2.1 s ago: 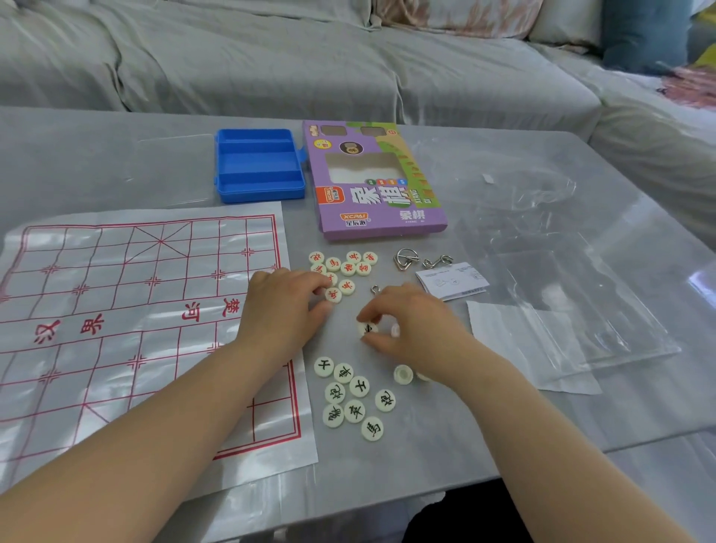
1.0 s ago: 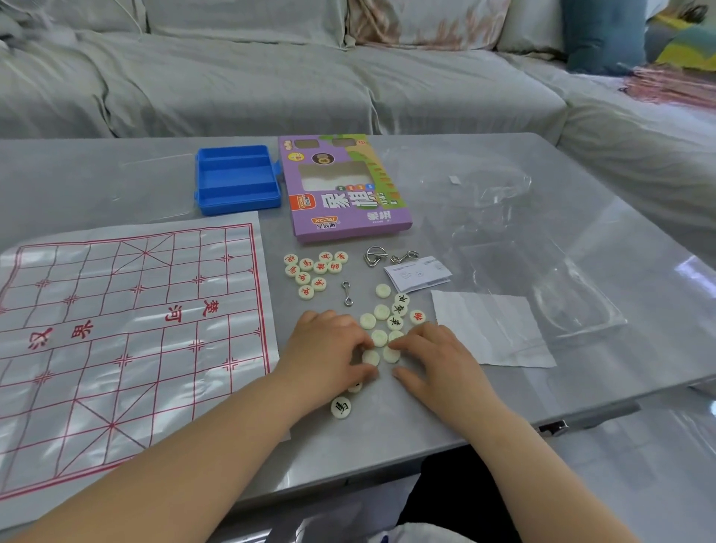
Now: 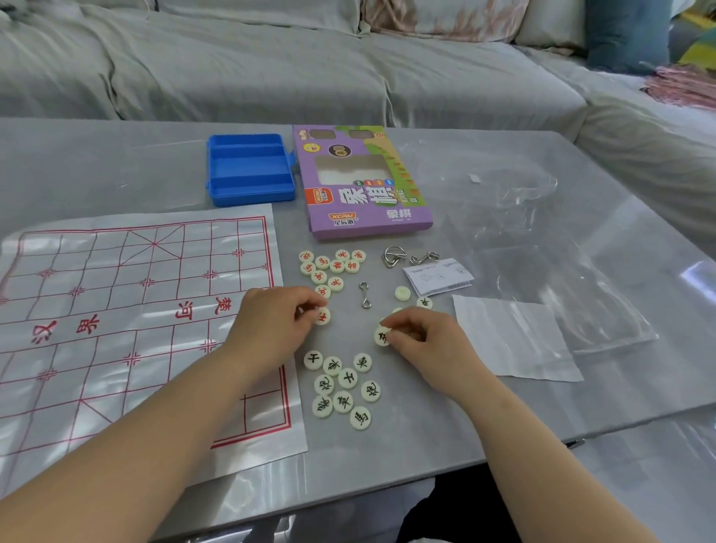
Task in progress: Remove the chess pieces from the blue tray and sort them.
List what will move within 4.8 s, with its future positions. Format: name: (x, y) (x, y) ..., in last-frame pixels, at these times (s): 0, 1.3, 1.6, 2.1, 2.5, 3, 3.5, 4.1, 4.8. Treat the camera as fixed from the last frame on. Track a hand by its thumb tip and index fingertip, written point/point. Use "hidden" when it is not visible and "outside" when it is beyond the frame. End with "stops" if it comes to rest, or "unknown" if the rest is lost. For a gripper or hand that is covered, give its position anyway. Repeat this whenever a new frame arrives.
round chess piece with black character: (383, 335) (352, 347) stops
round chess piece with black character: hidden (402, 292) (400, 289) (333, 306) (327, 309) (352, 336) (354, 328) hidden hidden
round chess piece with black 馬: hidden hidden hidden hidden hidden hidden hidden (413, 340) (397, 365)
round chess piece with red character: (322, 316) (358, 282) stops
round chess piece with red character: hidden hidden hidden hidden hidden hidden (388, 328) (375, 323) (360, 317)
left hand: (320, 302)/(327, 291) (358, 258)/(360, 258) (341, 277)/(350, 273) (309, 305)/(316, 286) (308, 299)/(312, 287) (330, 326)/(335, 315) (357, 306)/(362, 300) (405, 320)/(399, 306) (370, 311)/(370, 292)
right hand: (384, 329)/(377, 328) (408, 286)/(399, 273) (400, 280)/(393, 272) (330, 300)/(319, 297) (323, 306)/(322, 302) (352, 308)/(344, 304) (416, 344)/(412, 324) (409, 347)/(411, 362) (393, 348)/(390, 349)

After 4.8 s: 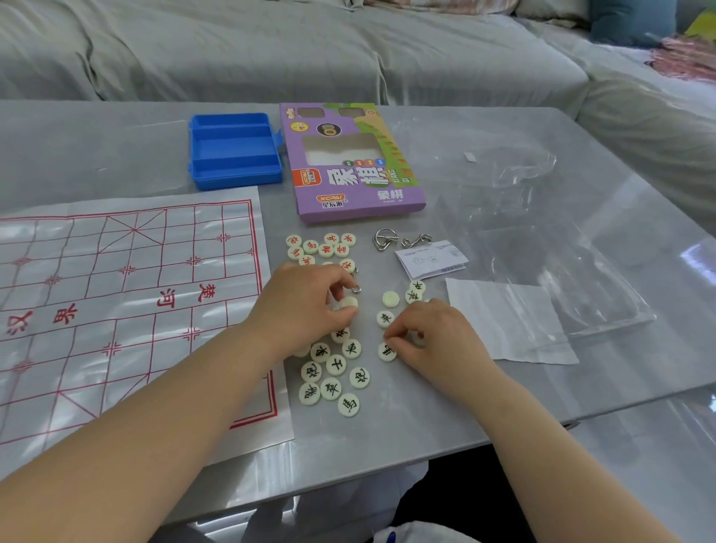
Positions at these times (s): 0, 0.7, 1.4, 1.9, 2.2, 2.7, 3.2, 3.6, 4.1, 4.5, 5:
round chess piece with black character: (385, 318) (386, 316) (386, 317) (367, 331) stops
round chess piece with black character: hidden hidden hidden hidden hidden (409, 295) (409, 295) (409, 293) (396, 302) (401, 305) (402, 298)
round chess piece with red character: (348, 302) (313, 298) (332, 289) stops
round chess piece with red character: (390, 299) (390, 299) (390, 299) (390, 299) (386, 299) (370, 258) stops
left hand: (359, 296)/(359, 276) (308, 281)/(317, 271) (325, 265)/(331, 260) (307, 323)/(308, 313) (303, 328)/(307, 335) (299, 320)/(305, 327) (301, 322)/(306, 326) (359, 284)/(357, 281) (396, 295)/(398, 273) (403, 291)/(404, 281) (410, 284)/(400, 286)
right hand: (383, 333)/(380, 334) (377, 301)/(371, 289) (377, 311)/(368, 295) (390, 289)/(385, 276) (375, 291)/(376, 274) (376, 247)/(368, 245) (406, 250)/(397, 249) (400, 290)/(403, 287) (412, 288)/(403, 273) (442, 325)/(437, 307) (410, 352)/(416, 347)

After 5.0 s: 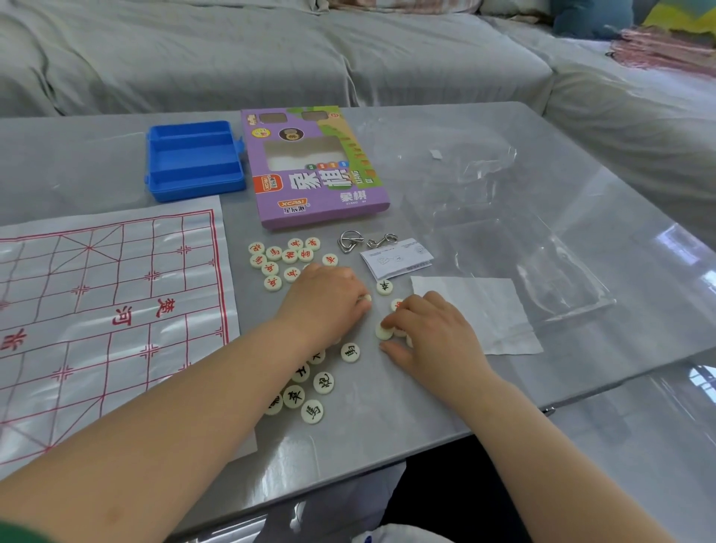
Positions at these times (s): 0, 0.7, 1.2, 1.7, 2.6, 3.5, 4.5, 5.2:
round chess piece with black character: (384, 331) (379, 320) (353, 343) stops
round chess piece with black character: (367, 299) (288, 312) (275, 333) stops
round chess piece with red character: hidden hidden hidden (416, 339) (340, 271) stops
round chess piece with red character: (399, 306) (399, 306) (399, 306) (399, 306) (399, 306) hidden (396, 304) (347, 291)
left hand: (373, 284)/(365, 287) (283, 291)/(289, 277) (272, 308)/(280, 306) (304, 296)/(313, 274) (239, 307)/(246, 314) stops
right hand: (375, 353)/(382, 347) (388, 356)/(382, 333) (346, 323)/(337, 324) (414, 326)/(417, 307) (333, 270)/(328, 266) (307, 268)/(313, 258) (389, 302)/(394, 291) (341, 285)/(340, 272)

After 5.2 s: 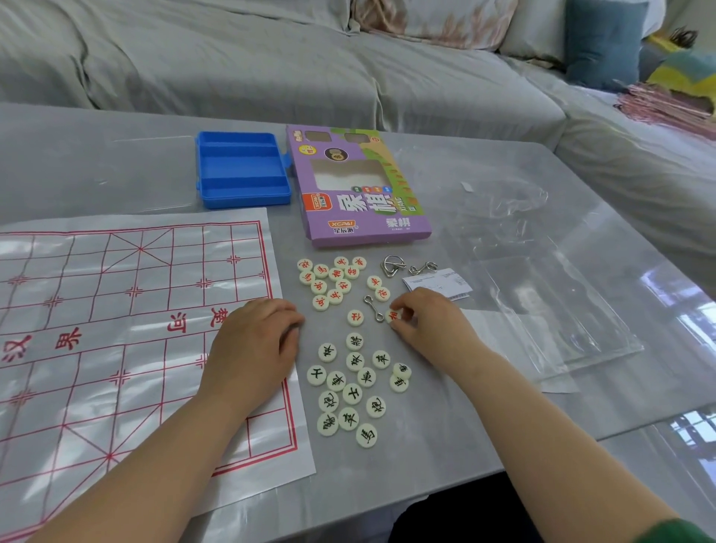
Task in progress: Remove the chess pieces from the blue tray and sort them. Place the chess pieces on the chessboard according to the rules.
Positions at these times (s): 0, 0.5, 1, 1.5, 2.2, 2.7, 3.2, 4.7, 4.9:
round chess piece with black 士: (317, 375) (317, 375) (317, 375) (317, 375) (317, 375) (317, 375) (317, 375) (312, 372) (253, 376)
round chess piece with black 卒: (427, 314) (427, 314) (427, 313) (424, 316) (241, 384) (238, 408) (248, 407) (178, 382) (178, 382)
round chess piece with red character: hidden (425, 340) (403, 319) stops
left hand: (296, 325)/(297, 327) (297, 325)/(296, 331) (295, 323)/(296, 335) (299, 306)/(309, 294) (144, 423)/(148, 416) (144, 447)/(149, 410) (255, 407)/(257, 384) (325, 352)/(339, 325) (253, 400)/(262, 377)
right hand: (389, 309)/(386, 296) (421, 334)/(416, 323) (434, 315)/(425, 306) (423, 313)/(420, 298) (232, 377)/(223, 350) (318, 348)/(301, 322) (314, 347)/(300, 334) (347, 363)/(327, 344) (348, 362)/(328, 345)

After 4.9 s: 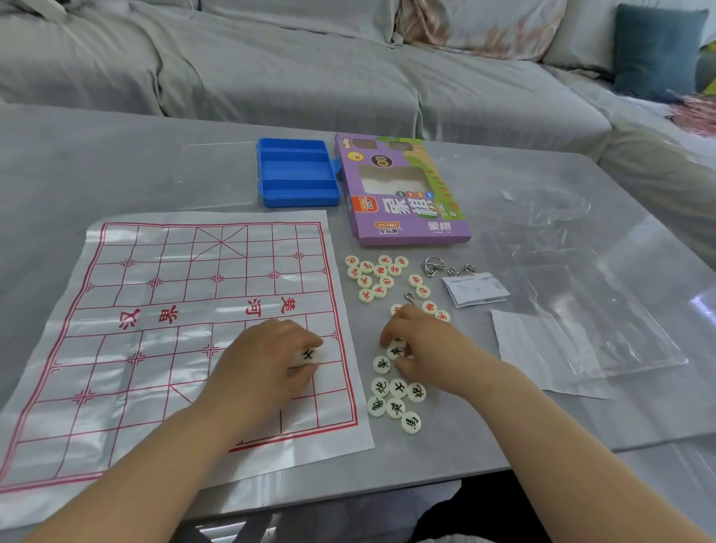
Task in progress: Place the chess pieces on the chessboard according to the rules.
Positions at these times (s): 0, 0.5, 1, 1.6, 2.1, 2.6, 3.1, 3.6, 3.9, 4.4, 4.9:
round chess piece with black 士: (308, 355) (212, 354) stops
round chess piece with black 卒: (381, 364) (381, 364) (381, 364) (381, 364) (382, 357) (311, 376) hidden hidden hidden (306, 383) (306, 383)
round chess piece with black 象: (376, 406) (376, 406) (376, 406) (376, 406) (376, 406) (376, 406) (376, 406) (375, 399) (361, 386) (275, 353) (211, 347)
round chess piece with black character: (396, 349) (388, 338) (318, 356) hidden hidden hidden hidden (321, 357) stops
round chess piece with black character: (390, 331) (390, 331) (390, 331) (366, 327) (352, 328) (262, 401) stops
round chess piece with black character: (423, 350) (423, 350) (423, 350) (423, 350) (423, 350) (423, 350) (423, 350) (423, 350) (434, 356) (379, 340) (294, 326)
round chess piece with black character: (441, 362) (441, 362) (441, 362) (441, 362) (441, 362) (441, 362) (441, 362) (447, 367) (448, 370) (389, 338) (304, 321)
left hand: (307, 376)/(316, 356) (219, 349)/(224, 323) (222, 368)/(219, 351) (372, 322)/(378, 295) (359, 305)/(358, 308) (257, 398)/(265, 402) (348, 383)/(349, 376) (393, 389)/(404, 364) (380, 374)/(392, 343) (287, 346)/(296, 314) (217, 341)/(224, 304)
right hand: (391, 350)/(372, 334) (380, 340)/(368, 328) (305, 357)/(287, 338) (382, 353)/(373, 327) (372, 352)/(359, 338) (301, 369)/(286, 349) (422, 359)/(416, 331) (434, 370)/(427, 347) (434, 370)/(434, 360) (376, 336)/(366, 323) (288, 325)/(281, 310)

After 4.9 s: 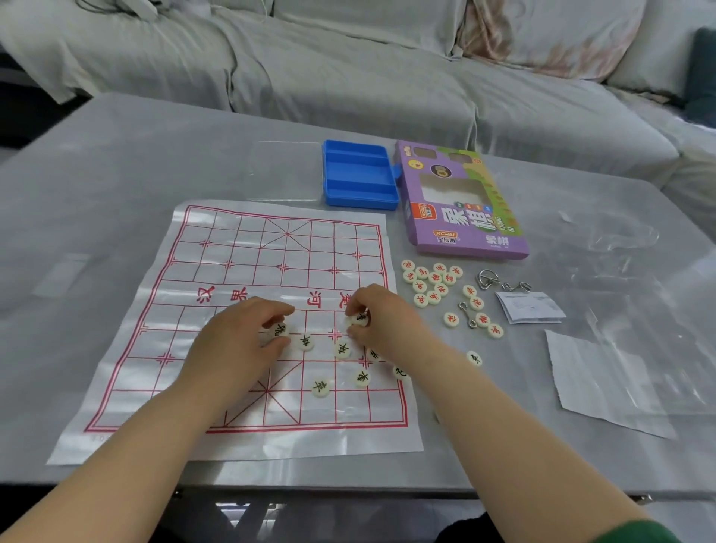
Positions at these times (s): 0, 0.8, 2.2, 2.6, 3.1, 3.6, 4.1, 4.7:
round chess piece with black 士: (451, 394) (451, 394) (456, 389) (324, 371) (265, 362) (272, 364) (315, 370) (326, 355)
round chess piece with black 象: (279, 330) hidden (292, 364) (292, 364) (292, 364) (292, 364) hidden hidden
round chess piece with black character: (474, 358) (474, 358) (491, 373) (404, 367) (365, 334) (361, 343) stops
round chess piece with black 馬: hidden hidden (484, 367) (404, 360) (392, 345) (381, 332) (373, 335) (380, 341)
left hand: (286, 325)/(294, 292) (369, 355)/(377, 325) (465, 379)/(460, 357) (332, 364)/(332, 336) (278, 378)/(272, 362) (281, 385)/(274, 364) (317, 375)/(318, 355) (333, 345)/(333, 323)
right hand: (348, 320)/(341, 305) (465, 349)/(451, 325) (466, 363)/(459, 347) (385, 355)/(376, 332) (363, 327)/(357, 301) (395, 334)/(383, 312) (372, 331)/(360, 311) (407, 338)/(397, 312)

